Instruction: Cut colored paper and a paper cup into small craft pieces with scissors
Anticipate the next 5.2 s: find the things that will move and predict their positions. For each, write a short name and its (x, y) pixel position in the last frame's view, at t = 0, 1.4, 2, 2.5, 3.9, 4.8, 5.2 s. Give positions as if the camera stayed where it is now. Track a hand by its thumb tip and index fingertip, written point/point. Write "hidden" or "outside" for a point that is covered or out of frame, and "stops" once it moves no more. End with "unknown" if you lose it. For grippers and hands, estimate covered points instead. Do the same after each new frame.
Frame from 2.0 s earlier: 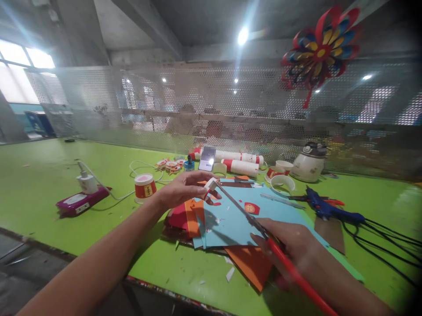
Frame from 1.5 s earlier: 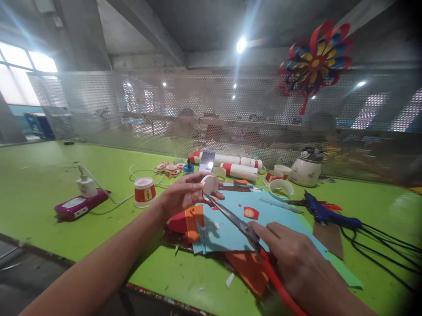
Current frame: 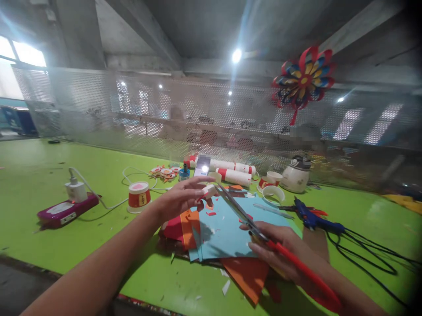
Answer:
large scissors with red and yellow handles: (265, 239) (268, 250) (270, 251) (271, 252) stops
round white paper cup base with red center: (210, 190) (206, 206) (208, 209) stops
left hand: (204, 194)/(215, 181) (201, 197)/(215, 209) (203, 198)/(218, 209) (204, 199)/(218, 211) (205, 199)/(219, 213) (206, 200)/(220, 215) (206, 199)/(221, 210)
right hand: (254, 244)/(245, 238) (271, 254)/(253, 262) (272, 254)/(274, 284) (272, 251)/(276, 279) (269, 259)/(280, 293) (271, 258)/(285, 293) (264, 258)/(274, 282)

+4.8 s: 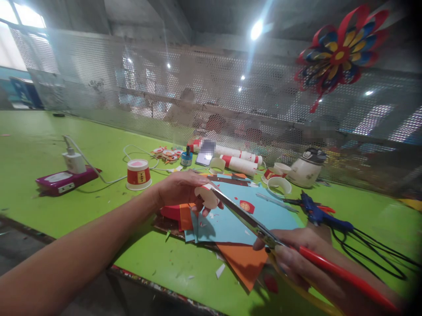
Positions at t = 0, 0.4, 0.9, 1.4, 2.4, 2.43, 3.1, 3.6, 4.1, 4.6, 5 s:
large scissors with red and yellow handles: (276, 243) (277, 243) (274, 240) (268, 240) (269, 241) (269, 241) (268, 242) (276, 241) (276, 224) (280, 224) (277, 219)
round white paper cup base with red center: (207, 196) (208, 193) (209, 181) (213, 179) (212, 181) (212, 181) (213, 183) (211, 181) (211, 179) (222, 181) (219, 180)
left hand: (206, 183)/(221, 200) (206, 181)/(222, 195) (205, 176)/(223, 172) (209, 182)/(224, 171) (209, 184)/(223, 176) (209, 184)/(223, 175) (208, 184)/(224, 177) (206, 183)/(221, 172) (209, 186)/(220, 170) (223, 196)/(230, 174) (222, 192)/(227, 165)
right hand: (275, 251)/(284, 286) (267, 249)/(273, 274) (266, 249)/(259, 262) (256, 249)/(261, 257) (252, 244)/(247, 227) (252, 245)/(247, 227) (253, 246)/(246, 233) (257, 242)/(254, 252) (270, 235)/(255, 221) (266, 224)/(257, 211) (265, 221)/(258, 213)

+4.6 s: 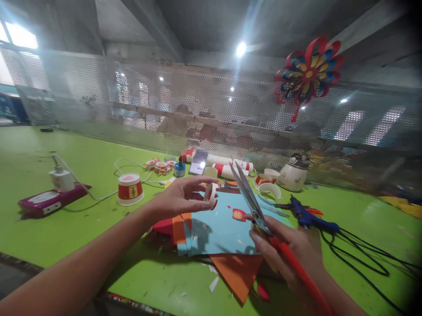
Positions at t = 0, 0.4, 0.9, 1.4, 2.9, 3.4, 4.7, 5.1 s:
large scissors with red and yellow handles: (267, 231) (264, 226) (267, 225) (266, 227) (257, 242) (259, 235) (268, 225) (276, 217)
round white paper cup base with red center: (211, 192) (209, 191) (209, 187) (210, 188) (205, 189) (201, 186) (205, 188) (217, 197)
left hand: (212, 207)/(219, 185) (212, 203)/(216, 176) (217, 197)/(214, 172) (207, 186)/(218, 182) (200, 181)/(212, 183) (198, 175)/(209, 184) (212, 195)/(209, 184) (218, 210)/(222, 186)
right hand: (254, 232)/(246, 219) (253, 228)/(248, 221) (257, 223)/(253, 209) (257, 225)/(249, 212) (244, 238)/(238, 233) (247, 237)/(244, 224) (257, 222)/(255, 210) (260, 216)/(256, 206)

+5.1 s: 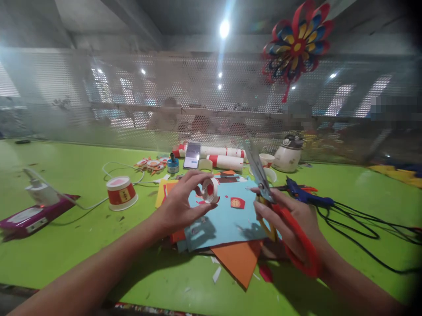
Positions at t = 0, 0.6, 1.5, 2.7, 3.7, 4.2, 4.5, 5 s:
large scissors with red and yellow handles: (272, 202) (264, 195) (253, 183) (253, 200) (244, 218) (258, 192) (251, 194) (253, 201)
round white paper cup base with red center: (210, 190) (213, 197) (226, 192) (226, 199) (225, 202) (217, 193) (210, 191) (210, 189)
left hand: (213, 203)/(215, 178) (219, 212)/(222, 185) (208, 203)/(217, 182) (217, 203)/(224, 192) (224, 207)/(233, 195) (216, 209)/(222, 177) (212, 208)/(213, 170) (212, 204)/(211, 173)
right hand: (256, 203)/(252, 194) (247, 200)/(245, 190) (233, 187)/(231, 181) (231, 207)/(234, 196) (229, 215)/(228, 196) (243, 186)/(240, 186) (236, 195)/(236, 192) (238, 200)/(236, 196)

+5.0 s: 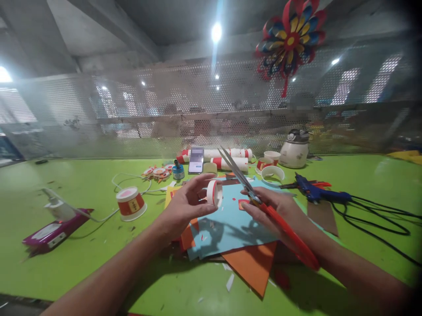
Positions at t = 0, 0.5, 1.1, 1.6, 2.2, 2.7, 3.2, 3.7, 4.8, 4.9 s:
large scissors with red and yellow handles: (260, 203) (267, 217) (266, 212) (261, 220) (262, 227) (266, 221) (268, 220) (268, 217) (267, 222) (268, 222)
round white paper cup base with red center: (214, 194) (210, 189) (206, 184) (203, 186) (200, 183) (207, 187) (209, 190) (209, 188) (203, 184) (202, 183)
left hand: (217, 209)/(215, 177) (215, 201)/(211, 179) (211, 193)/(202, 175) (196, 179)/(201, 176) (194, 180)/(199, 178) (201, 184)/(208, 182) (213, 195)/(207, 177) (212, 194)/(210, 178) (196, 178)/(205, 181) (195, 177)/(204, 180)
right hand: (245, 204)/(241, 199) (250, 220)/(248, 210) (250, 212)/(250, 209) (250, 222)/(243, 207) (251, 227)/(249, 230) (255, 220)/(248, 215) (255, 222)/(254, 225) (255, 219)/(247, 211) (255, 222)/(248, 216) (255, 221)/(248, 216)

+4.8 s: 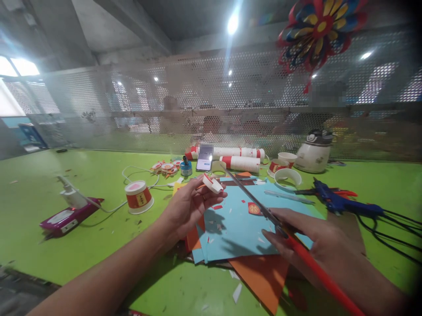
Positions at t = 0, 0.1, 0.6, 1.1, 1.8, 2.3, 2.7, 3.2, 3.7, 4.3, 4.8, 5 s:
large scissors with red and yellow handles: (285, 233) (285, 233) (282, 231) (282, 229) (286, 217) (284, 215) (283, 205) (281, 203) (284, 203) (288, 203) (286, 206) (286, 206)
round white paper cup base with red center: (213, 183) (213, 183) (212, 184) (213, 184) (215, 192) (215, 192) (187, 192) (164, 211) (164, 214) stops
left hand: (207, 177)/(216, 181) (206, 176)/(215, 180) (205, 177)/(214, 180) (206, 177)/(215, 179) (219, 201)/(216, 179) (218, 201)/(217, 182) (193, 198)/(190, 188) (169, 214)/(171, 197) (184, 203)/(184, 197) (217, 203)/(220, 198) (255, 208)/(260, 203) (259, 213)/(268, 213)
right hand: (270, 231)/(262, 223) (270, 230)/(261, 223) (267, 233)/(257, 220) (267, 230)/(262, 226) (271, 213)/(264, 208) (274, 211)/(270, 202) (277, 206)/(278, 200) (276, 209)/(276, 202) unknown

